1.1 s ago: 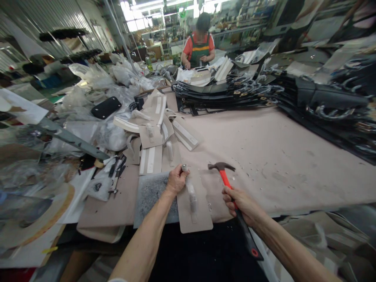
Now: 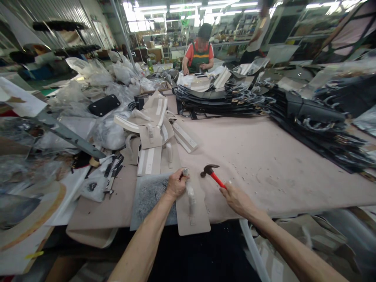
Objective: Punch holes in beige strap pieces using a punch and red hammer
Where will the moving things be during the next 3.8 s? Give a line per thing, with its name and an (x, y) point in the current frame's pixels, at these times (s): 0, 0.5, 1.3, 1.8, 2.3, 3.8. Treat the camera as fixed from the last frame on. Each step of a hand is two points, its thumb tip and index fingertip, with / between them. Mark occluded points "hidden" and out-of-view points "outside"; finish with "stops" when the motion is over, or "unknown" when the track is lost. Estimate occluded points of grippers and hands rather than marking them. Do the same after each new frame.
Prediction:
red and black claw hammer: (226, 190) (230, 193) (230, 193) (227, 193) (229, 201) (229, 197)
metal hole punch: (185, 173) (176, 166) (183, 169) (184, 169) (187, 171) (187, 173)
left hand: (187, 177)/(189, 174) (182, 168)/(180, 168) (189, 170)/(187, 170) (190, 172)/(189, 171) (192, 175)/(192, 173) (192, 175)/(190, 174)
right hand: (222, 187)/(224, 191) (194, 201)/(189, 199) (188, 190)/(192, 189) (213, 185)/(216, 181) (221, 192)/(223, 195) (200, 200)/(190, 193)

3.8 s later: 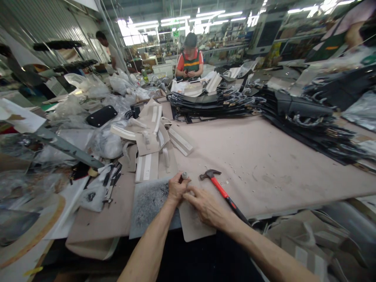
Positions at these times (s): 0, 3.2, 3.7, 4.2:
metal hole punch: (184, 176) hidden (166, 181) (168, 179)

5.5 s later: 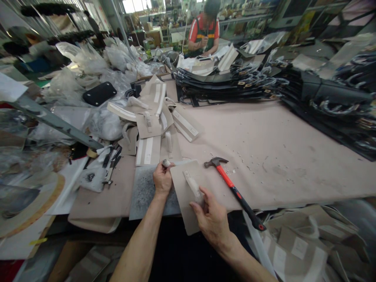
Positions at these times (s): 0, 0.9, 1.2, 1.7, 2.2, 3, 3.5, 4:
red and black claw hammer: (231, 187) (231, 187) (231, 187) (231, 187) (231, 187) (240, 184) (226, 190) (231, 185)
metal hole punch: (166, 164) (183, 167) (184, 167) (186, 168) (188, 171) (189, 172) (188, 174) (190, 171)
beige panel with handle: (193, 193) (195, 199) (195, 199) (195, 199) (197, 203) stops
left hand: (173, 165)/(171, 163) (191, 170)/(188, 166) (191, 170)/(189, 166) (193, 172)/(191, 169) (192, 174)/(193, 173) stops
right hand: (195, 202)/(199, 189) (190, 199)/(194, 188) (190, 199)/(193, 188) (191, 199)/(193, 189) (211, 187)/(214, 179) (228, 183)/(230, 188) (222, 188)/(225, 193) (224, 185)/(227, 190)

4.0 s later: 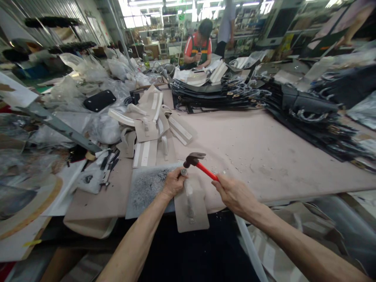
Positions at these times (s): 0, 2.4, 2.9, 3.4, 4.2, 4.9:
red and black claw hammer: (220, 183) (205, 180) stops
metal hole punch: (184, 172) (165, 170) stops
beige panel with handle: (190, 202) hidden hidden (83, 244) hidden hidden
beige panel with handle: (165, 147) (165, 147) (165, 147) (165, 147) (165, 147) (179, 153)
left hand: (186, 176)/(188, 176) (171, 172)/(170, 169) (170, 173)/(170, 170) unknown

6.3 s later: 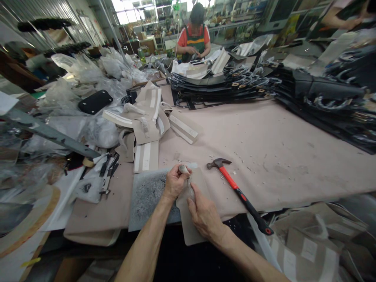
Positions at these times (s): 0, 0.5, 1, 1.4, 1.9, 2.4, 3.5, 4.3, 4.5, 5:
red and black claw hammer: (236, 189) (237, 191) (235, 194) (225, 186) (227, 184) (230, 185) (236, 190) stops
metal hole punch: (182, 169) (185, 170) (188, 173) (187, 174) (188, 174) (188, 173) (166, 165) (174, 164) (182, 168) (184, 169)
left hand: (190, 173)/(187, 169) (190, 174)/(189, 171) (190, 177)/(193, 177) (190, 177)/(193, 178) (190, 178)/(192, 179) (191, 178)/(193, 178) (175, 168)/(173, 167) (181, 167)/(178, 162) (188, 170)/(186, 167) (191, 172)/(189, 169)
right hand: (191, 200)/(191, 183) (235, 192)/(238, 183) (228, 190)/(229, 192) (221, 186)/(229, 191) (222, 188)/(228, 192) (222, 186)/(228, 192) (207, 187)/(200, 182) (190, 197)/(193, 186) (187, 200)/(192, 186) (229, 187)/(232, 181)

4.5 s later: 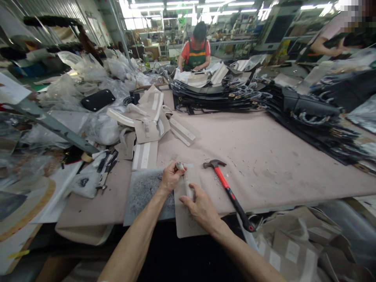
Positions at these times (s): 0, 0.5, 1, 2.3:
red and black claw hammer: (227, 189) (228, 187) (227, 190) (220, 183)
metal hole punch: (179, 167) (182, 168) (186, 170) (186, 171)
left hand: (186, 169)/(183, 166) (187, 171)/(186, 169) (188, 174)/(189, 172) (188, 175)/(189, 175)
right hand: (182, 196)/(188, 184) (222, 186)/(224, 182) (224, 192)/(225, 191) (216, 179)/(220, 185)

